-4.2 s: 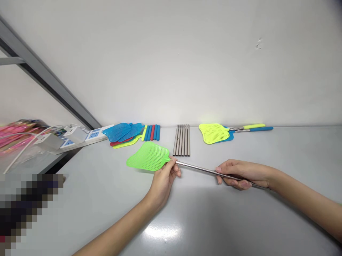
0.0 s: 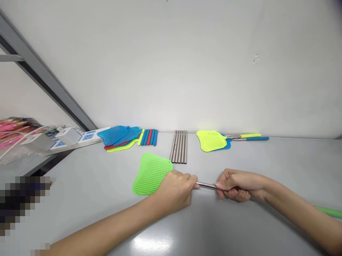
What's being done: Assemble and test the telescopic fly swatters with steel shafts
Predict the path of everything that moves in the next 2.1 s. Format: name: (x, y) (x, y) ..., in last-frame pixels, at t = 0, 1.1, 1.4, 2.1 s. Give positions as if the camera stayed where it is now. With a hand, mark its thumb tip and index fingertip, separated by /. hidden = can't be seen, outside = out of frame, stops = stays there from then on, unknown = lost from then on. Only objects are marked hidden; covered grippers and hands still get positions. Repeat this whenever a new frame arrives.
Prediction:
left hand: (194, 186)/(190, 189) (198, 192)/(190, 191) (194, 191)/(190, 192) (199, 186)/(188, 189)
right hand: (216, 187)/(223, 200) (217, 197)/(224, 203) (220, 197)/(216, 196) (219, 195)/(224, 199)

